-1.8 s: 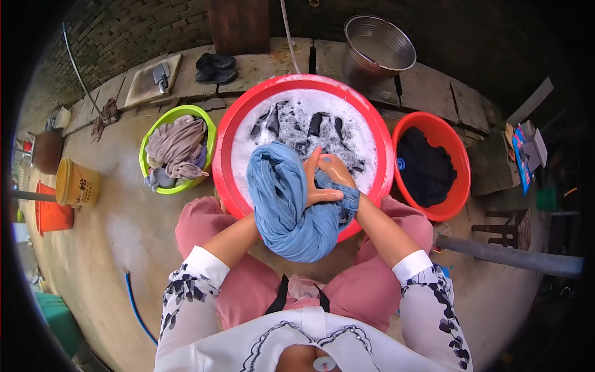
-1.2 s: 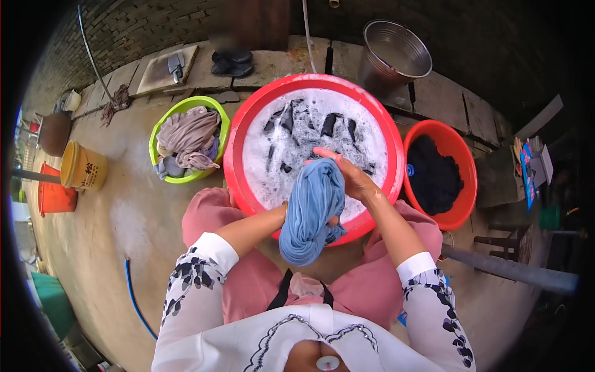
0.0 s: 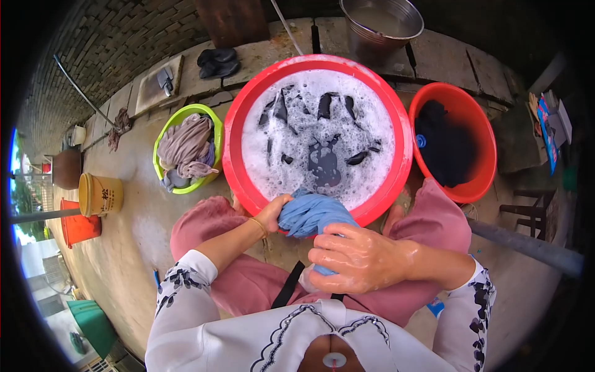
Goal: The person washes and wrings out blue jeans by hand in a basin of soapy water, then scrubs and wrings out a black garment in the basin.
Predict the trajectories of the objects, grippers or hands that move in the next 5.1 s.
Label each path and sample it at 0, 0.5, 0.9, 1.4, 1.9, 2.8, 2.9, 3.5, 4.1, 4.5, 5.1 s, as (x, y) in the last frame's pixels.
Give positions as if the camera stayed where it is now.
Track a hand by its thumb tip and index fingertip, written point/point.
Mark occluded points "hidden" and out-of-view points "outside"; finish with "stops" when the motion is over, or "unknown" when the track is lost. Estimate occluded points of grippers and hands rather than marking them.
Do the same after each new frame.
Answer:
blue jeans: (318, 218) (330, 172) (317, 206) (316, 228) (320, 139) (163, 153) stops
black garment: (325, 158) (325, 158) (325, 158) (325, 158) (325, 158) (325, 158) (325, 158) (335, 129) (317, 128) (315, 142) (306, 153)
left hand: (294, 197)/(303, 204) (249, 157)/(255, 159) (254, 165)/(265, 167) (274, 168)/(289, 176) (235, 139)/(250, 134) (188, 178)/(184, 177) (189, 179)/(185, 179) (322, 157)/(317, 158) (284, 149)/(282, 143) (309, 170)/(307, 169) (313, 183)/(298, 180)
right hand: (333, 276)/(325, 274) (404, 136)/(404, 133) (372, 161)/(369, 163) (339, 182)/(338, 191) (370, 102)/(365, 107) (360, 175)/(361, 175) (360, 175)/(361, 174) (321, 176)/(321, 168) (335, 156)/(339, 153) (348, 164)/(353, 160) (338, 182)/(338, 175)

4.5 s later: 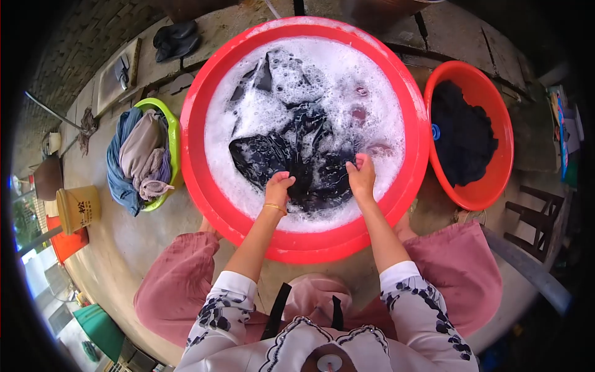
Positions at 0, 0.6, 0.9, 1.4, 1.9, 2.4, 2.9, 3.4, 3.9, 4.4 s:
black garment: (296, 163) (287, 183) (287, 211) (272, 352) hidden outside (301, 179) (314, 179) (283, 221) (304, 267)
left hand: (292, 178)/(289, 174) (298, 193)/(279, 188) (277, 199)/(267, 196) (206, 187)/(211, 180) unknown
right hand: (344, 167)/(350, 160) (332, 203)/(331, 191) (328, 241)/(330, 232) (426, 191)/(424, 175) unknown

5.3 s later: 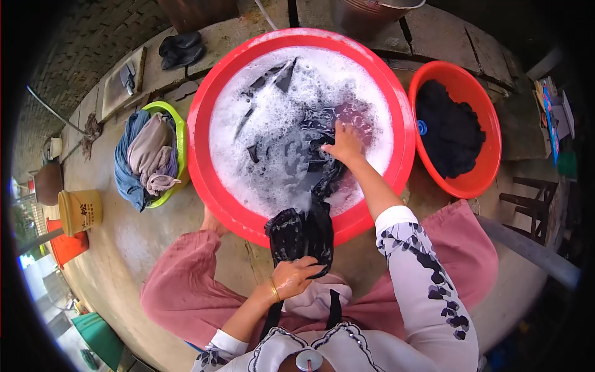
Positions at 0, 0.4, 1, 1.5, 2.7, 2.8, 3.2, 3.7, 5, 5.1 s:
black garment: (305, 223) (316, 204) (335, 143) (317, 156) (343, 146) (338, 150) (316, 173) (309, 194) (296, 237) (301, 236)
left hand: (309, 278)/(321, 267) (302, 258)/(315, 246) (277, 182)/(298, 168) (270, 184)/(299, 168) (315, 158)/(340, 145) (320, 176)/(340, 165) (281, 205)/(297, 194) (272, 223)/(273, 213) (284, 210)/(295, 207) (291, 213)/(302, 211)
right hand: (328, 146)/(341, 127) (346, 131)/(345, 131) (400, 72)/(377, 62) (410, 125)/(407, 123) (349, 182)/(353, 181) (326, 178)/(333, 177) (281, 218)/(293, 197) (266, 228)/(263, 221) (274, 214)/(288, 217) (285, 203)/(296, 208)

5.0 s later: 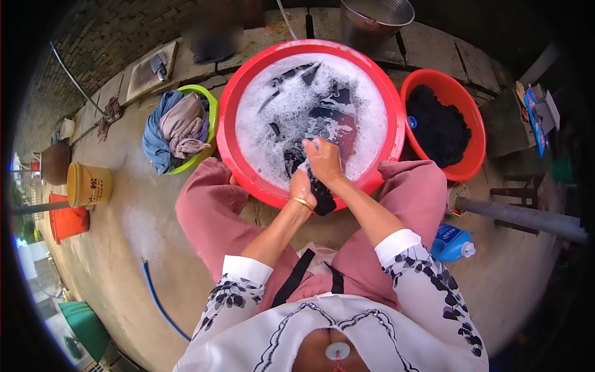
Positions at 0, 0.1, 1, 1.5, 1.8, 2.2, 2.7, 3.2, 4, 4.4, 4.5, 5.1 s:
black garment: (311, 177) (315, 176) (332, 158) (314, 172) (319, 169) (326, 169) (319, 180) (314, 202) (317, 170) (322, 182) (324, 186) (317, 190)
left hand: (302, 158)/(311, 157) (308, 158)/(316, 158) (322, 168)/(328, 163) (305, 159)/(312, 157) (303, 161)/(310, 160) (306, 161)/(309, 159) (301, 162)/(310, 161) (315, 181)/(323, 177) (302, 165)/(306, 157) (301, 159)/(311, 156) (304, 161)/(313, 158) (296, 150)/(297, 155)
right hand: (298, 149)/(308, 156) (306, 144)/(313, 151) (346, 142)/(347, 133) (308, 149)/(315, 153) (288, 172)/(298, 172) (297, 160)/(305, 162) (308, 153)/(313, 155) (307, 157)/(298, 161) (337, 150)/(339, 142) (305, 148)/(312, 157) (312, 146)/(317, 158) (310, 184)/(323, 176)

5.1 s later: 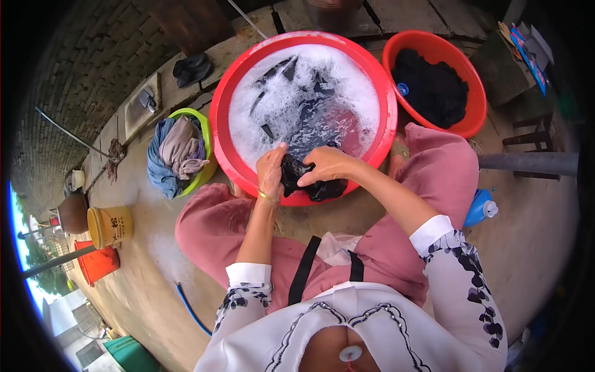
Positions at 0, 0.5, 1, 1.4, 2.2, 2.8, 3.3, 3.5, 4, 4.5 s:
black garment: (311, 180) (314, 157) (323, 166) (320, 169) (286, 149) (310, 174) (317, 171) (310, 163) (311, 150) (318, 170)
left hand: (281, 146)/(284, 150) (291, 147)/(297, 141) (289, 155)/(300, 151) (301, 155)/(307, 155) (234, 151)/(250, 150) (280, 150)/(291, 145) (287, 145)/(300, 142) (279, 136)/(286, 136) (281, 142)/(293, 138) (295, 152)/(304, 149)
right hand: (301, 176)/(315, 165) (322, 126)/(324, 116) (296, 138)/(304, 146) (307, 129)/(313, 138) (305, 130)/(293, 116) (287, 145)/(293, 145) (303, 139)/(311, 139) (301, 142)/(306, 144) (323, 126)/(326, 114) (297, 140)/(305, 146)

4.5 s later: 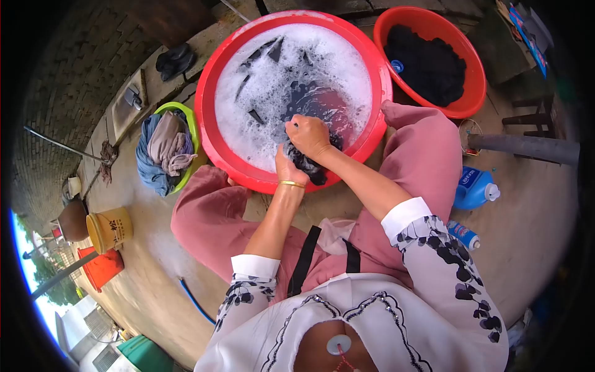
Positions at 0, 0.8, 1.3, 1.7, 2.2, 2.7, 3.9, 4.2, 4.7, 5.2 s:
black garment: (309, 158) (319, 122) (308, 142) (312, 143) (308, 122) (312, 127) (313, 122) (317, 125) (297, 117) (306, 89)
left hand: (283, 139)/(293, 135) (308, 158)/(304, 149) (273, 146)/(285, 139) (272, 153)/(283, 145) (284, 113)/(280, 109) (289, 117)/(290, 111) (290, 102)/(290, 106) (283, 110)/(293, 115) (279, 99)/(288, 105) (254, 88)/(254, 89)
right hand: (284, 127)/(293, 133) (327, 100)/(320, 91) (264, 161)/(272, 153) (263, 163)/(272, 159) (331, 92)/(340, 88) (323, 107)/(326, 97) (314, 114)/(319, 103) (318, 111)/(318, 101) (280, 123)/(288, 115) (323, 59)/(331, 58)

